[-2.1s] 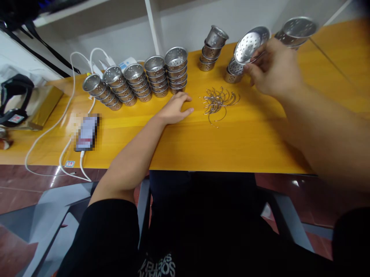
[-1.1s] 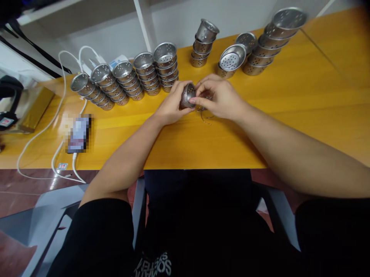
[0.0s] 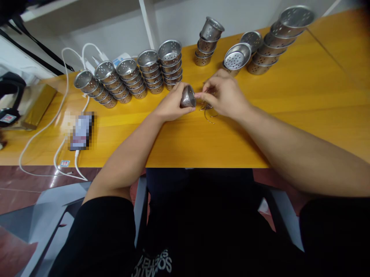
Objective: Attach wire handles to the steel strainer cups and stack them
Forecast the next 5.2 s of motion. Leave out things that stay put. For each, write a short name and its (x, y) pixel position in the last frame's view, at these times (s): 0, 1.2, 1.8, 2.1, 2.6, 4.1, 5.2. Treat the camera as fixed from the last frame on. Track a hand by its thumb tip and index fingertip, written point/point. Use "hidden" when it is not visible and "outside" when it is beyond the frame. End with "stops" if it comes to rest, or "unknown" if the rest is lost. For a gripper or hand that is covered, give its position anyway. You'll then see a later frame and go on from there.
perforated steel strainer cup: (187, 97) (195, 85) (199, 79) stops
perforated steel strainer cup: (238, 56) (238, 56) (238, 56) (238, 56) (236, 57) (194, 90) (189, 88)
left hand: (193, 110)/(191, 90) (188, 102)/(190, 98) (190, 112)/(193, 100) (189, 113)/(193, 99) (190, 110)/(194, 99) (193, 105)/(198, 78) (198, 99)/(190, 77)
right hand: (191, 94)/(196, 95) (218, 98)/(220, 99) (207, 101)/(207, 105) (221, 77)/(218, 70) (231, 71)/(226, 67) (196, 93)/(199, 96) (201, 100)/(199, 92)

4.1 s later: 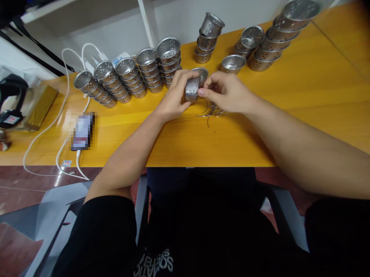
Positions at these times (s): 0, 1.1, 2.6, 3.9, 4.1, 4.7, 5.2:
perforated steel strainer cup: (193, 88) (188, 86) (199, 79) (199, 79) (203, 71) stops
perforated steel strainer cup: (233, 65) (233, 65) (233, 65) (233, 65) (230, 66) (222, 53) (191, 85)
left hand: (193, 103)/(198, 76) (198, 97)/(190, 75) (194, 104)/(194, 74) (194, 107)/(191, 76) (194, 104)/(194, 88) (195, 96)/(195, 78) (191, 86)/(193, 72)
right hand: (196, 91)/(199, 94) (201, 98)/(199, 90) (196, 91)/(202, 90) (200, 83)/(198, 78) (225, 72)/(224, 60) (211, 77)/(222, 71) (195, 100)/(198, 96)

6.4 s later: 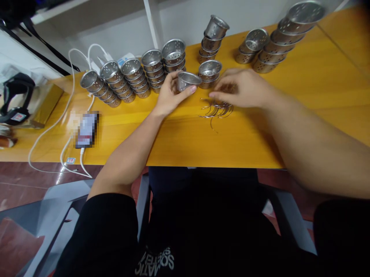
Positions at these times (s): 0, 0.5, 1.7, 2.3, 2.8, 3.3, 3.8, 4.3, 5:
perforated steel strainer cup: (208, 83) (204, 94) (196, 102) (195, 99) (209, 86) stops
perforated steel strainer cup: (210, 71) (206, 79) (196, 96) (196, 94) (210, 78) stops
perforated steel strainer cup: (188, 82) (189, 81) (197, 82) (198, 81) (213, 66) stops
perforated steel strainer cup: (256, 41) (256, 41) (256, 41) (256, 41) (256, 41) (251, 44) (240, 55) (213, 57) (195, 87)
left hand: (191, 88)/(184, 75) (191, 88)/(185, 71) (198, 94)/(194, 69) (199, 98)/(194, 69) (197, 98)/(195, 80) (197, 98)/(195, 81) (197, 100)/(196, 83) (197, 94)/(190, 66) (201, 100)/(196, 74)
right hand: (207, 96)/(212, 94) (210, 87)/(209, 82) (199, 101)/(189, 88) (197, 104)/(189, 90) (228, 70)/(240, 44) (230, 74)/(241, 48) (233, 70)/(232, 68) (213, 76)/(209, 77) (198, 93)/(202, 94)

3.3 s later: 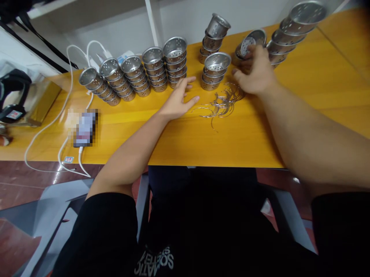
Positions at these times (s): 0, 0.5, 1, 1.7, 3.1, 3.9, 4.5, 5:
perforated steel strainer cup: (210, 85) (210, 85) (210, 85) (210, 85) (210, 85) (210, 85) (195, 104) (195, 103)
perforated steel strainer cup: (213, 78) (213, 78) (213, 78) (213, 78) (213, 78) (213, 78) (196, 98) (196, 98)
perforated steel strainer cup: (217, 65) (217, 65) (217, 65) (217, 65) (217, 65) (215, 62) (200, 85) (197, 91)
perforated steel strainer cup: (252, 43) (242, 55) (217, 54) (197, 85) (195, 89) (194, 85) (195, 70) (200, 76)
left hand: (197, 97)/(195, 80) (197, 99)/(196, 83) (197, 93)/(191, 65) (201, 100)/(197, 73) (202, 107)/(196, 79) (198, 100)/(192, 76) (194, 83)/(183, 52) (196, 89)/(191, 61)
right hand: (231, 74)/(242, 48) (234, 70)/(233, 68) (214, 75)/(210, 77) (199, 91)/(203, 93) (203, 95)/(214, 89) (218, 77)/(221, 62) (200, 96)/(200, 71) (203, 90)/(194, 75)

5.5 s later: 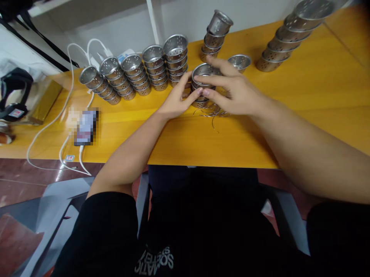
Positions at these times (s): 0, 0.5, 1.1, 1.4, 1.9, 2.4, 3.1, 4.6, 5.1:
perforated steel strainer cup: (199, 104) (199, 100) (202, 75) stops
perforated steel strainer cup: (200, 98) (202, 93) (205, 72) (205, 72) (205, 72) (205, 72) (205, 72) (205, 72) (209, 68)
perforated steel strainer cup: (201, 90) (203, 86) (207, 64) (207, 64) (207, 64) (207, 64) (207, 64) (207, 64) (215, 60)
perforated steel strainer cup: (203, 75) (209, 72) (210, 50) (210, 50) (210, 50) (210, 50) (210, 50) (210, 50) (223, 49)
perforated steel strainer cup: (239, 63) (239, 63) (236, 66) (237, 66) (217, 72) (198, 88) (201, 92) (198, 92) (198, 91)
left hand: (201, 88)/(203, 66) (200, 92)/(198, 60) (202, 101)/(204, 92) (199, 105)/(203, 93) (204, 98)/(200, 69) (200, 89)/(199, 84) (198, 106)/(202, 79) (203, 96)/(198, 85) (202, 96)/(197, 83)
right hand: (201, 93)/(190, 79) (194, 107)/(186, 77) (227, 74)/(230, 56) (229, 81)/(230, 73) (205, 81)/(218, 81) (201, 107)/(197, 103) (200, 106)/(208, 101) (216, 76)/(222, 46) (214, 73)/(218, 57)

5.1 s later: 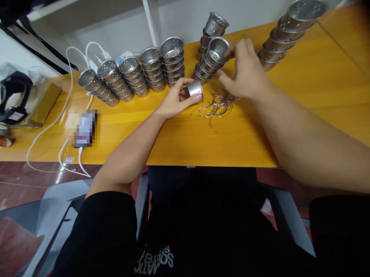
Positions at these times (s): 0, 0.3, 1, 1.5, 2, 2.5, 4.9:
perforated steel strainer cup: (201, 75) (199, 87) (192, 102) (192, 102) (191, 100) (195, 85) (195, 85)
perforated steel strainer cup: (204, 70) (202, 81) (193, 97) (193, 97) (192, 93) (198, 77) (198, 77)
perforated steel strainer cup: (210, 62) (206, 72) (194, 89) (194, 89) (194, 85) (200, 69) (200, 69)
perforated steel strainer cup: (217, 51) (210, 58) (195, 82) (195, 82) (195, 77) (201, 59) (201, 59)
perforated steel strainer cup: (195, 92) (188, 75) (196, 65) (196, 69) (197, 67) (204, 46) (204, 46)
short stack of steel strainer cups: (213, 31) (213, 31) (213, 31) (213, 31) (213, 31) (213, 31) (251, 38)
left hand: (199, 97)/(195, 84) (190, 87)/(183, 52) (195, 78)/(192, 46) (195, 80)/(197, 53) (197, 87)/(194, 52) (201, 99)/(200, 82) (195, 105)/(197, 95)
right hand: (211, 74)/(214, 58) (204, 81)/(207, 72) (197, 96)/(198, 52) (198, 94)/(195, 57) (193, 99)/(194, 58) (198, 86)/(215, 49) (244, 53)/(253, 39)

